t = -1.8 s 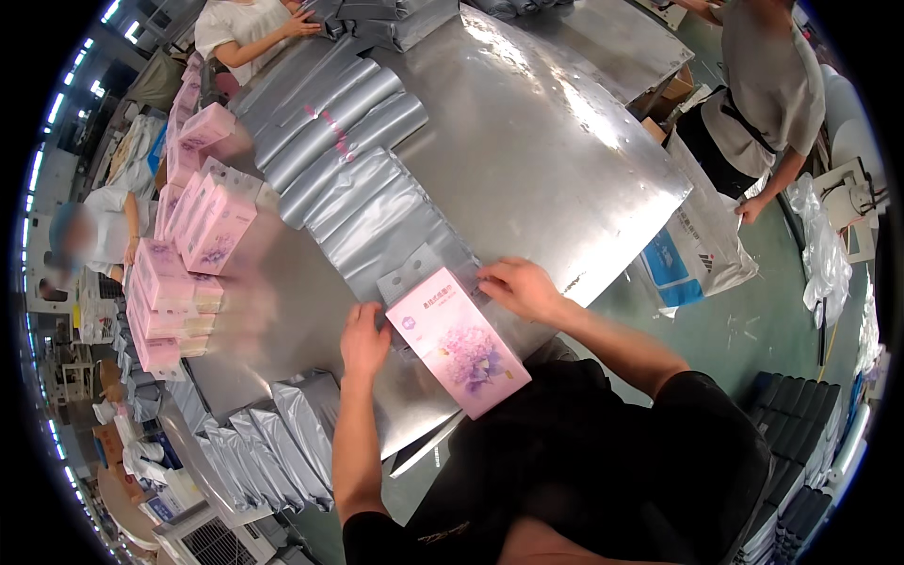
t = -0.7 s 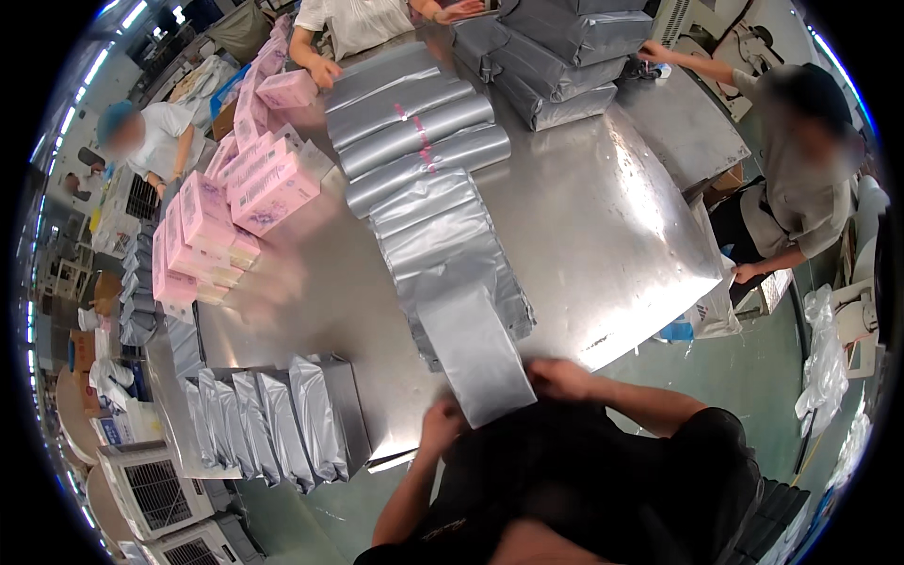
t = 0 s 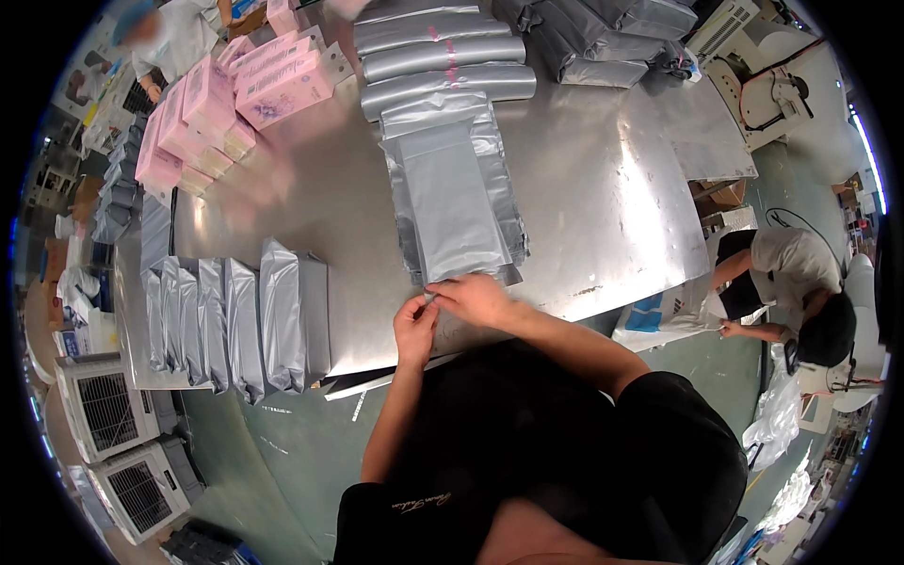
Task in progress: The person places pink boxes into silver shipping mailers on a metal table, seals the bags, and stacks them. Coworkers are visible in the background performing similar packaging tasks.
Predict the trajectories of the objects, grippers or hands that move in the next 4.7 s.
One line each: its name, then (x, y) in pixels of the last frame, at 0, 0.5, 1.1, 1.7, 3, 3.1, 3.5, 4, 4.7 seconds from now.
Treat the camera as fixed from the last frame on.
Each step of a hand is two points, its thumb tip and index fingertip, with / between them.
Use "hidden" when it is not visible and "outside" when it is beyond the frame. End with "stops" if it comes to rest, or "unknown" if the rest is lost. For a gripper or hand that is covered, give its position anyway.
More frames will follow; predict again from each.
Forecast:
silver mailer bag: (449, 202) (457, 209) (449, 193) (410, 266) (242, 303) stops
pink floral box: (284, 89) (284, 89) (284, 89) (284, 89) (284, 89) (284, 89) (290, 108) (408, 276) (504, 294)
silver mailer bag: hidden hidden hidden (442, 198) (442, 198) (442, 198) (442, 198) (442, 198) (457, 187)
left hand: (434, 302)/(435, 297) (414, 302)/(425, 280) (402, 255)/(410, 259) (397, 324)/(419, 314) (153, 374)/(144, 372) (156, 374)/(146, 372) (264, 325)/(252, 311) (360, 275)/(379, 258) (423, 251)/(425, 236)
right hand: (443, 297)/(443, 293) (591, 355)/(581, 343) (505, 231)/(509, 239) (461, 284)/(460, 243) (281, 129)/(275, 103) (289, 110)/(281, 81) (310, 128)/(305, 83) (461, 273)/(443, 223) (533, 308)/(531, 259)

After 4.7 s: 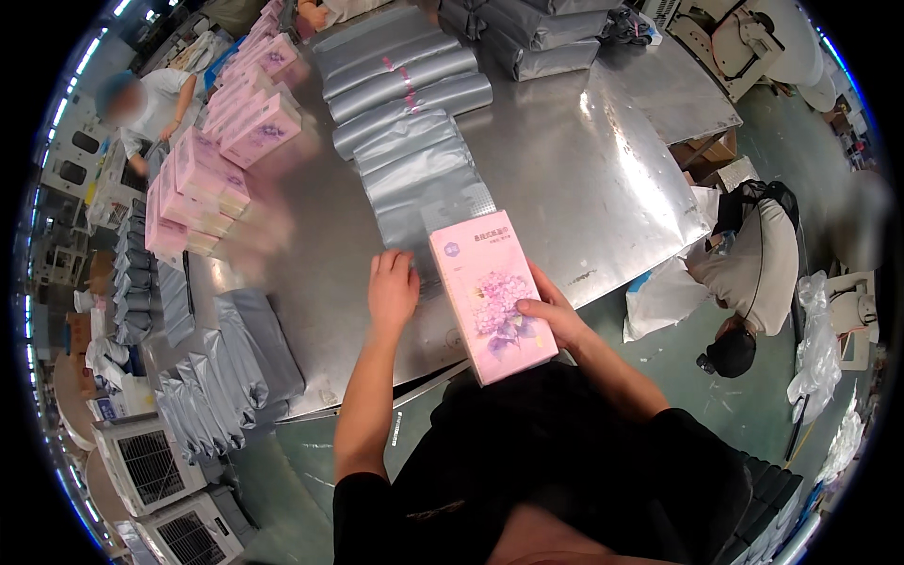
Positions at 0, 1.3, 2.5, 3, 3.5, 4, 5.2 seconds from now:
pink floral box: (493, 297) (484, 351) hidden hidden hidden hidden hidden
silver mailer bag: (431, 205) (451, 274) (432, 229) (420, 221) (416, 226) (289, 323) (280, 339)
pink floral box: (261, 127) (261, 127) (261, 127) (261, 127) (261, 127) (261, 127) (366, 264)
left hand: (411, 270)/(411, 256) (449, 343)/(438, 332) (405, 329)/(403, 313) (413, 310)/(412, 304) (409, 283)/(404, 276) (346, 363)/(342, 348) (344, 302)/(332, 282)
right hand: (519, 305)/(513, 257) (516, 314)/(515, 309) (625, 358)/(621, 356) (500, 261)/(492, 258) (475, 240)/(479, 230) (309, 355)/(311, 310) (399, 271)/(393, 244)

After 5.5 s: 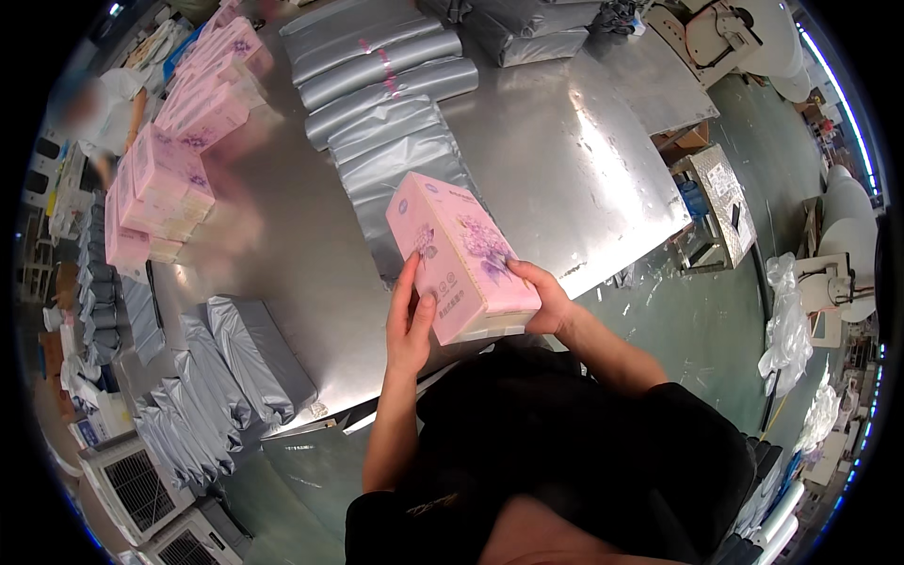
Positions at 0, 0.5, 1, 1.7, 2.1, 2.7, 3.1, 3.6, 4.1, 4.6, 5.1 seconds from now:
pink floral box: (460, 257) (491, 286) (491, 250) (460, 291) (460, 291) hidden hidden hidden hidden hidden hidden
silver mailer bag: (388, 198) (412, 213) (398, 210) (412, 188) (409, 198) (444, 266) (419, 220) (414, 219) (410, 227) (404, 217) (413, 212)
left hand: (429, 296)/(413, 257) (396, 267)/(393, 251) (388, 245)/(388, 239) (385, 236)/(382, 234) (398, 263)/(392, 256) (426, 335)/(422, 325) (426, 309)/(423, 313) (422, 333)/(425, 318) (411, 331)/(423, 315) (399, 306)/(396, 303) (435, 312)/(417, 295)
right hand: (508, 262)/(475, 267) (522, 307)/(511, 273) (544, 254)/(500, 263) (486, 239)/(486, 219) (475, 227)/(472, 214) (504, 304)/(506, 292) (452, 304)/(452, 297) (441, 330)/(438, 325) (530, 262)/(505, 262) (481, 229)/(484, 237) (487, 216)/(489, 224)

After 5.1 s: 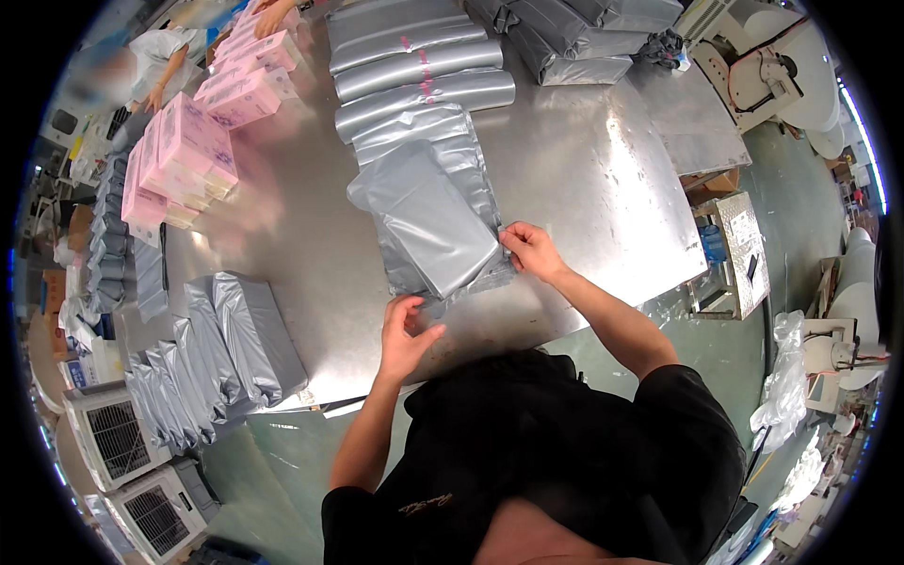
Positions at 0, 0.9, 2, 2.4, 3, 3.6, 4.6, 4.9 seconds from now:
silver mailer bag: (428, 222) (413, 267) (255, 364) stops
pink floral box: (196, 138) (196, 138) (188, 127) (226, 245) (491, 320) (450, 302) (468, 357) hidden
silver mailer bag: hidden hidden (429, 231) (429, 231) (429, 231) (431, 199) (436, 283) (435, 232)
left hand: (435, 324)/(419, 304) (394, 325)/(410, 312) (220, 390)/(212, 392) (279, 351)/(198, 338) (445, 313)/(432, 286) (389, 244)/(391, 237) (428, 339)/(422, 328) (425, 318)/(418, 317)
right hand: (501, 236)/(503, 244) (453, 291)/(441, 269) (197, 168)/(185, 168) (198, 218)/(195, 209) (506, 323)/(512, 285) (476, 301)/(478, 273) (496, 312)/(499, 307) (497, 322)/(498, 312)

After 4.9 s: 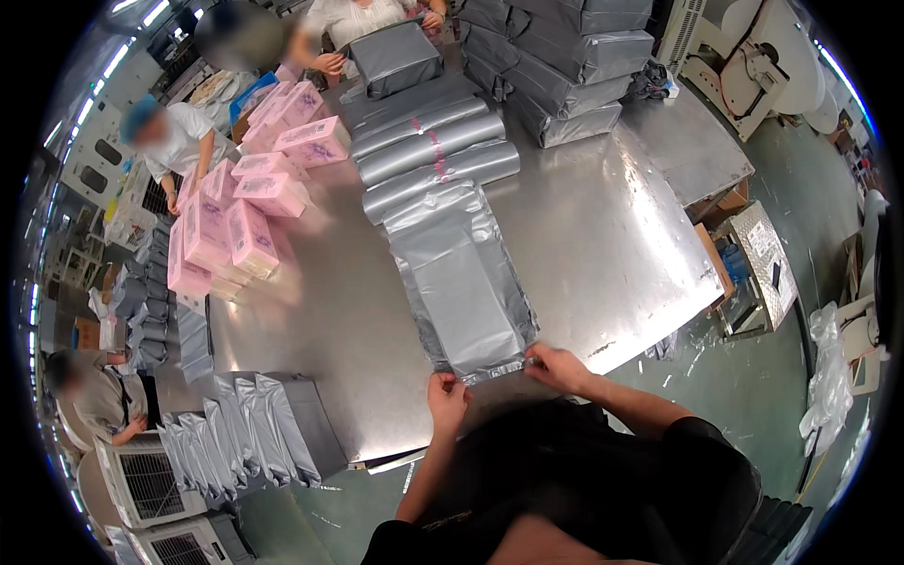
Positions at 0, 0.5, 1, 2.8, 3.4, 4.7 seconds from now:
silver mailer bag: (463, 301) (463, 295) (465, 306) (444, 289) (319, 428) (325, 425)
pink floral box: (271, 194) (271, 194) (271, 194) (271, 194) (271, 194) (366, 317)
left hand: (460, 380)/(454, 379) (461, 387)/(463, 390) (443, 406)/(443, 391) (445, 344)/(435, 337) (361, 476)/(357, 466) (375, 391)/(396, 371)
right hand: (526, 377)/(527, 368) (472, 379)/(470, 373) (589, 420)/(589, 417) (500, 337)/(505, 313) (373, 467)/(351, 458) (442, 334)/(424, 287)

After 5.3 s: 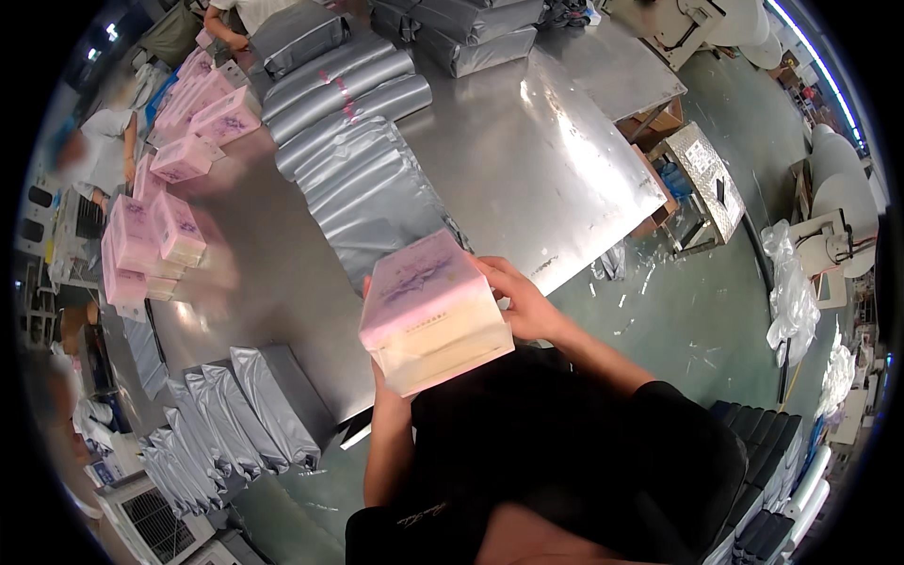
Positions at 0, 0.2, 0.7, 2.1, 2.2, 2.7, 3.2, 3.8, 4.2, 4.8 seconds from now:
pink floral box: (435, 311) (460, 302) (477, 255) (430, 313) (428, 316) (425, 305) (425, 305) (425, 305) (425, 305) hidden
silver mailer bag: (388, 223) (388, 223) (381, 244) (380, 222) (379, 223) (371, 210) (373, 209) (375, 217) (405, 282) (374, 224)
left hand: (373, 304)/(394, 280) (416, 323)/(400, 284) (360, 243)/(348, 209) (357, 268)/(355, 263) (354, 265)/(352, 263) (358, 273)/(354, 270) (359, 271)/(360, 259) (371, 280)/(354, 266) (403, 351)/(402, 346) (399, 323)/(396, 321)
right hand: (481, 311)/(466, 256) (510, 280)/(479, 259) (518, 250)/(491, 227) (453, 312)/(447, 273) (451, 313)/(446, 277) (431, 229)/(427, 218) (431, 232)/(427, 225) (433, 238)/(432, 227) (470, 300)/(459, 290) (407, 309)/(407, 305)

